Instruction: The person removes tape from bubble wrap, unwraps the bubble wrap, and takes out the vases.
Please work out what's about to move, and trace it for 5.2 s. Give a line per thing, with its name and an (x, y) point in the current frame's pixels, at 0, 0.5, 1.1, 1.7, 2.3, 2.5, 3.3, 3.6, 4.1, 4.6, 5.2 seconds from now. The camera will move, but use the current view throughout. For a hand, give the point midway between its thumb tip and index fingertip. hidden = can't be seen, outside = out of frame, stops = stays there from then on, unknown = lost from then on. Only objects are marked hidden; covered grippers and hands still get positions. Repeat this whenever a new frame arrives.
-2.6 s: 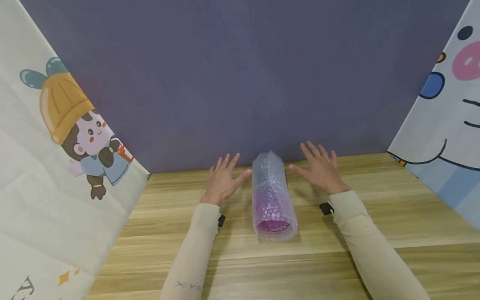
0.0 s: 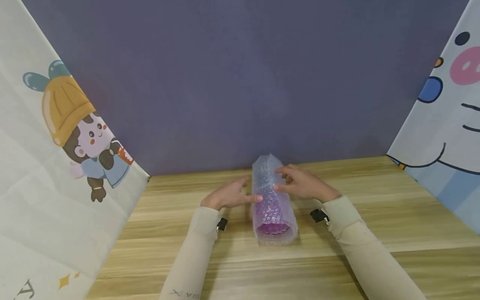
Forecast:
clear bubble wrap sheet: (272, 199) (274, 199) (274, 200) (275, 200) (275, 201) (276, 200) (276, 200) (276, 201) (276, 201) (276, 201) (280, 187)
right hand: (277, 181) (277, 181) (276, 181) (278, 182) (279, 187) (281, 189) (280, 189) (280, 188) (282, 187) (282, 186) (285, 172)

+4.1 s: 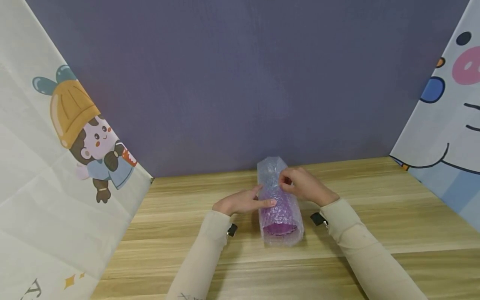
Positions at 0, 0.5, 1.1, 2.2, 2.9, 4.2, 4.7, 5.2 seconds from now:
clear bubble wrap sheet: (278, 202) (278, 202) (283, 187) (283, 186) (283, 187) (285, 183) stops
purple and blue glass vase: (277, 204) (277, 204) hidden hidden hidden hidden (284, 185) (284, 185)
right hand: (284, 188) (285, 187) (288, 173) (286, 173) (290, 171) (289, 167) (297, 168) (302, 168)

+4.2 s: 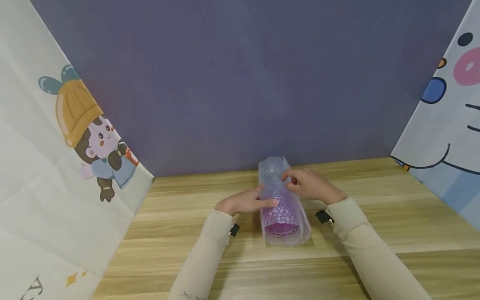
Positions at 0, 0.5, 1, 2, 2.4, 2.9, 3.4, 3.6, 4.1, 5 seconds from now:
clear bubble wrap sheet: (281, 202) (284, 201) (285, 201) (287, 202) (288, 202) (293, 190) (293, 195) stops
right hand: (287, 184) (296, 186) (303, 186) (308, 186) (312, 187) (318, 174) (322, 183) (323, 183) (325, 185) (330, 187)

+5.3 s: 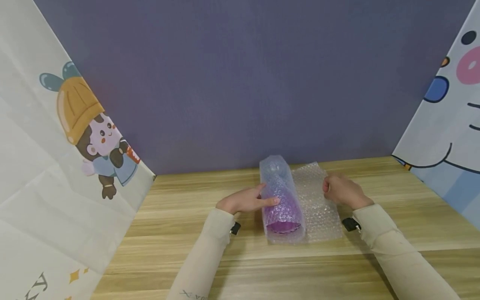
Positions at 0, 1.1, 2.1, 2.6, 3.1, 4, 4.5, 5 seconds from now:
right hand: (332, 195) (325, 203) (310, 207) stops

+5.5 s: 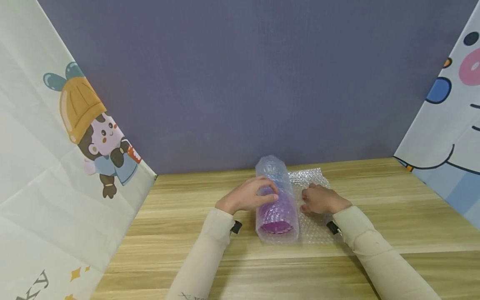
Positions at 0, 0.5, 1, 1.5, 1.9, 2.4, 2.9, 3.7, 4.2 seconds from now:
left hand: (281, 198) (277, 198) (276, 190) (274, 194) (276, 199) (284, 202) (282, 211) (282, 202) (276, 194)

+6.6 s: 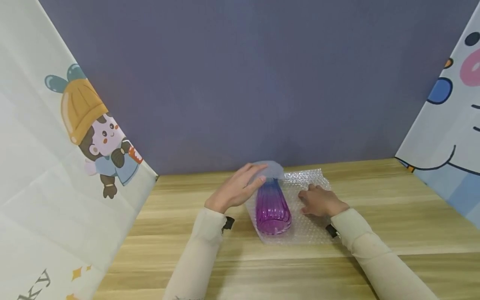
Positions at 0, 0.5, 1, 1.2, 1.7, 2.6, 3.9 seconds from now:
left hand: (269, 172) (265, 171) (265, 171) (265, 171) (262, 168) (257, 167) (256, 175)

